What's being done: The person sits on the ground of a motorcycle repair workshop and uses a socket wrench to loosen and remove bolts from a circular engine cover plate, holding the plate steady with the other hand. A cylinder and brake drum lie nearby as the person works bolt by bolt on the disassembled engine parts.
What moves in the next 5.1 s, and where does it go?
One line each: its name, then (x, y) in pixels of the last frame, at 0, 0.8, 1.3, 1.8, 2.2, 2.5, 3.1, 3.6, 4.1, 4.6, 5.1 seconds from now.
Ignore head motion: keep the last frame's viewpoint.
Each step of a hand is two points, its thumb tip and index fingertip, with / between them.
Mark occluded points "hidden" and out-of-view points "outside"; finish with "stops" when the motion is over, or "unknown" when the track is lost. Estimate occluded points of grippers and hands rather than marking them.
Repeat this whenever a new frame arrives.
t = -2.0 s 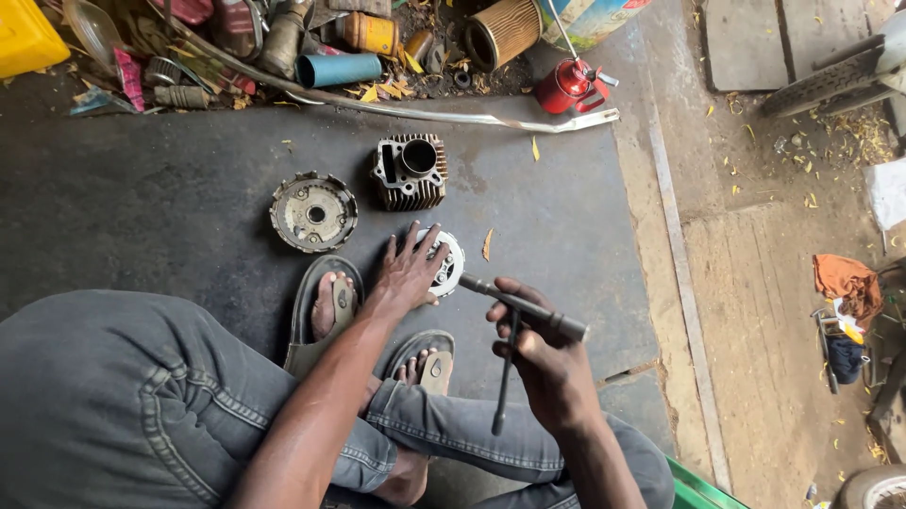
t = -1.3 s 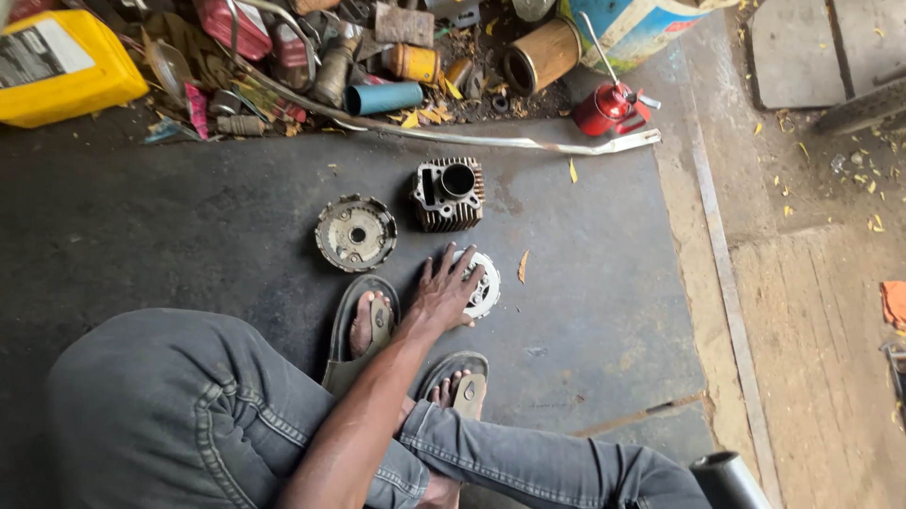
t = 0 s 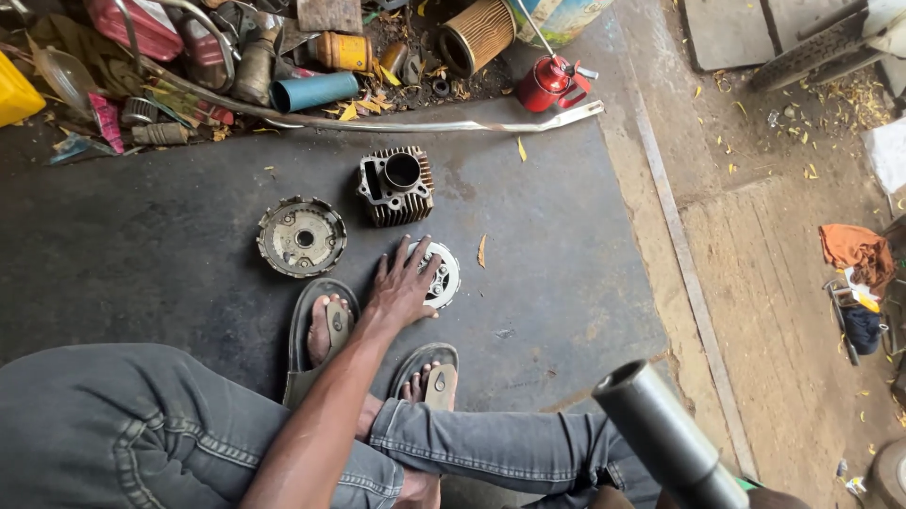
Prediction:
T-handle socket wrench: (672, 441) (638, 409) (478, 288) (459, 272) (460, 275) (466, 284) (478, 282) (472, 278) (472, 281) (466, 287) (485, 293)
left hand: (432, 320)/(438, 255) (430, 320)/(439, 257) (441, 316)/(431, 250) (441, 315)/(424, 250) (445, 313)/(429, 250) (431, 313)/(450, 256) (450, 317)/(435, 254) (451, 315)/(432, 252) (448, 295)/(433, 252) (426, 281)/(455, 258) (438, 317)/(443, 251)
right hand: (685, 500)/(651, 445) (660, 405)/(588, 330) (471, 287)/(478, 286) (449, 270)/(457, 273) (453, 270)/(462, 269) (459, 289)/(454, 276) (466, 276)/(470, 278) (457, 275)/(467, 276) (453, 275)/(464, 280) (452, 299)/(448, 290) (470, 292)/(473, 291)

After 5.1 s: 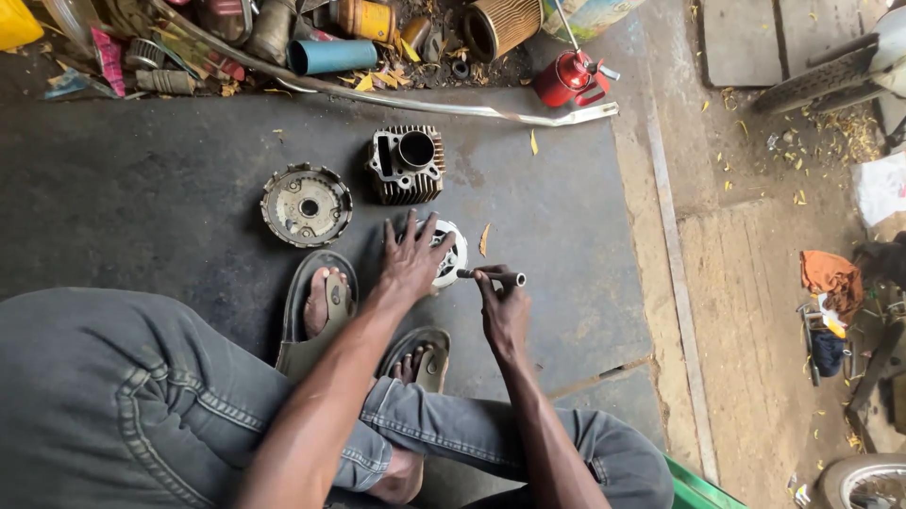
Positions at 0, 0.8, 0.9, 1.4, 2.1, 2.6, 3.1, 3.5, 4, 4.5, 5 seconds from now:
T-handle socket wrench: (493, 277) (468, 259) (468, 257) (465, 273) (473, 273) (455, 269) (458, 261) (460, 265) (459, 281) (487, 269) (465, 268)
round silver clutch plate: (433, 253) (432, 253) (430, 250) (437, 260) (420, 256) (417, 258) (416, 259) (415, 260) (423, 259) stops
left hand: (437, 295)/(452, 229) (425, 272)/(442, 229) (430, 279)/(440, 227) (430, 261)/(459, 252) (416, 295)/(438, 243) (416, 297)/(435, 242) (434, 297)/(429, 236) (439, 297)/(429, 235) (419, 275)/(446, 245) (433, 292)/(441, 232) (438, 292)/(442, 235)
right hand: (479, 274)/(480, 274) (452, 253)/(461, 261) (452, 252)/(462, 262) (452, 285)/(447, 276) (456, 272)/(459, 270) (440, 266)/(445, 272) (443, 259)/(450, 266) (445, 263)/(453, 265) (448, 276)/(438, 264) (470, 268)/(472, 260) (455, 268)/(459, 263)

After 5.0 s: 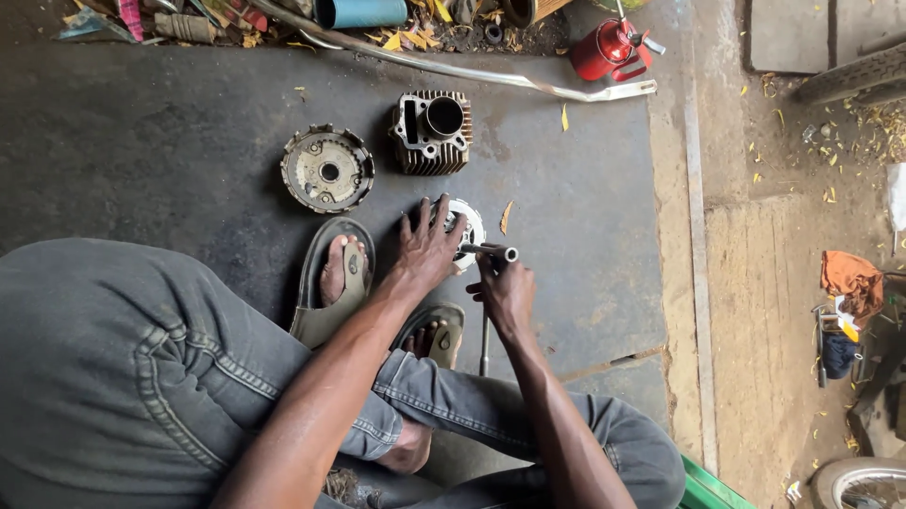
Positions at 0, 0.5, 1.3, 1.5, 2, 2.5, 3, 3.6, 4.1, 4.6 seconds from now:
T-handle socket wrench: (488, 253) (482, 249) (511, 265) (524, 255) (482, 255) (476, 239) (472, 240) (509, 252) (493, 246) (483, 237)
left hand: (456, 274)/(464, 216) (458, 273)/(466, 216) (453, 275)/(484, 230) (472, 285)/(472, 215) (435, 272)/(456, 211) (440, 275)/(448, 208) (447, 271)/(448, 209) (433, 272)/(470, 212) (455, 269)/(457, 209) (456, 273)/(456, 206)
right hand: (479, 253)/(482, 248) (482, 248)/(477, 243) (518, 274)/(479, 262) (510, 262)/(506, 244) (470, 255)/(471, 242) (468, 240)/(462, 244) (463, 243)/(462, 238) (493, 258)/(474, 246) (479, 245)/(480, 236) (471, 237)/(474, 235)

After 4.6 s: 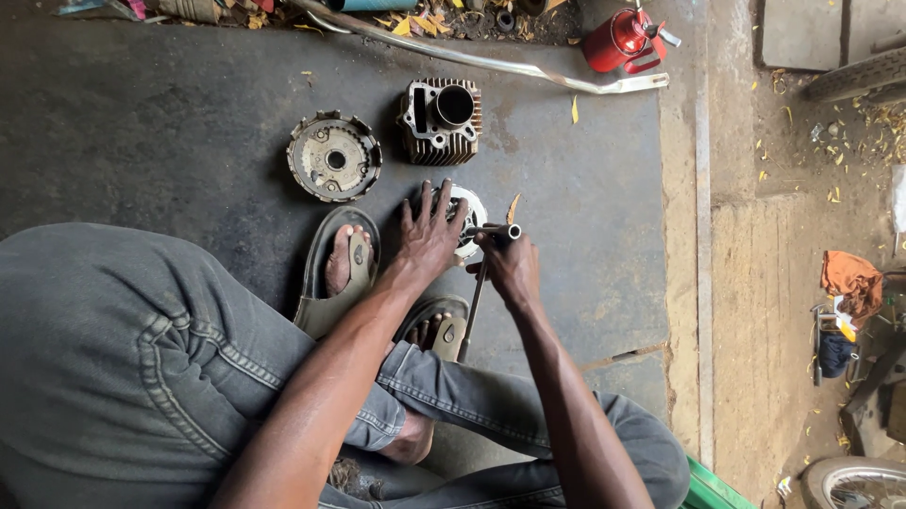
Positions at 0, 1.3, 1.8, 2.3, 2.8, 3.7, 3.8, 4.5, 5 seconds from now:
T-handle socket wrench: (491, 233) (501, 246) (533, 245) (507, 248) (500, 244) (537, 251) (524, 253) (484, 239) (490, 247)
left hand: (461, 269)/(464, 201) (454, 236)/(480, 222) (470, 280)/(474, 205) (471, 274)/(469, 211) (462, 257)/(467, 210) (480, 269)/(485, 203) (460, 261)/(475, 199) (438, 260)/(465, 203) (432, 226)/(477, 222)
right hand: (479, 233)/(482, 231) (497, 253)/(503, 254) (516, 250)/(513, 231) (494, 246)/(495, 235) (487, 240)/(490, 244) (522, 250)/(522, 237) (511, 250)/(511, 238) (473, 239)/(476, 230) (490, 248)/(474, 244)

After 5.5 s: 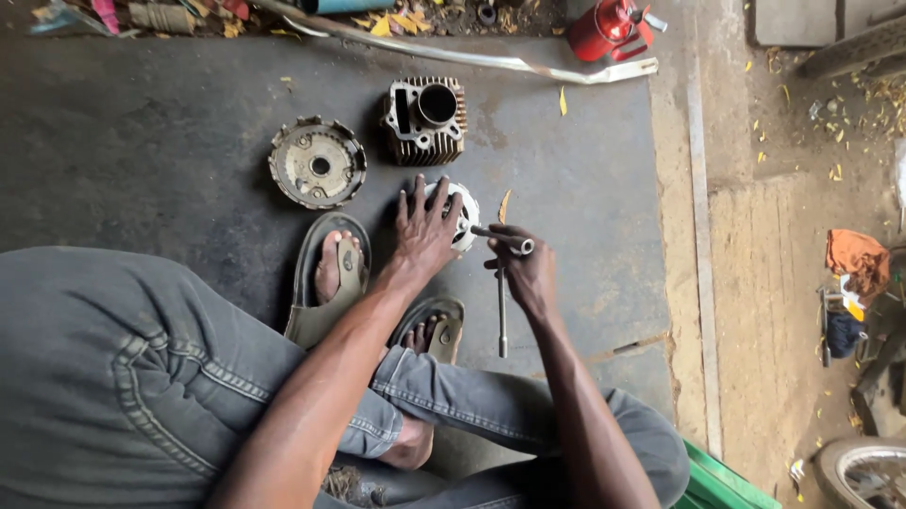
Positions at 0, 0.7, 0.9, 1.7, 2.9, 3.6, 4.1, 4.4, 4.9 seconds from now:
T-handle socket wrench: (503, 240) (487, 226) (480, 227) (487, 241) (538, 233) (466, 209) (479, 212) (482, 232) (471, 239)
round silver clutch plate: (443, 218) (444, 219) (443, 217) (446, 216) (446, 214) (443, 204) (438, 206) (429, 217) (426, 233)
left hand: (459, 260)/(458, 194) (451, 253)/(453, 198) (439, 242)/(449, 195) (449, 246)/(452, 191) (465, 259)/(450, 190) (422, 224)/(419, 211) (444, 229)/(445, 194) (435, 260)/(443, 210) (425, 271)/(437, 208)
right hand: (490, 239)/(490, 226) (472, 219)/(472, 223) (471, 218)/(467, 225) (476, 228)/(474, 229) (521, 220)/(510, 211) (472, 224)/(466, 229) (477, 207)/(487, 213) (477, 225)/(483, 228) (466, 249)/(463, 236)

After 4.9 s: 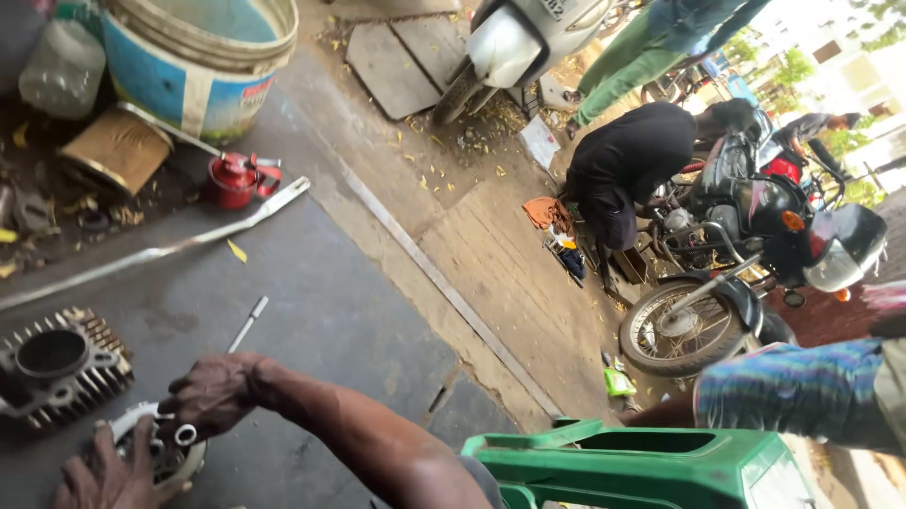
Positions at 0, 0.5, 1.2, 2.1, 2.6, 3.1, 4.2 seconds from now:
T-handle socket wrench: (185, 424) (215, 397) (208, 394) (216, 383) (205, 390) (198, 384) (241, 380)
round silver clutch plate: (153, 448) (144, 437) (171, 431) (177, 423) (172, 422) (168, 423) (167, 430)
left hand: (185, 482)/(145, 416) (191, 455)/(120, 421) (206, 448)/(147, 412) (200, 449)/(147, 409) (202, 446)/(136, 411) (208, 437)/(133, 410) (187, 453)/(141, 420)
right hand: (187, 438)/(176, 429) (189, 394)/(208, 382) (186, 399)/(201, 400) (191, 385)/(217, 398) (176, 397)/(201, 389) (178, 397)/(192, 388) (220, 393)/(222, 385)

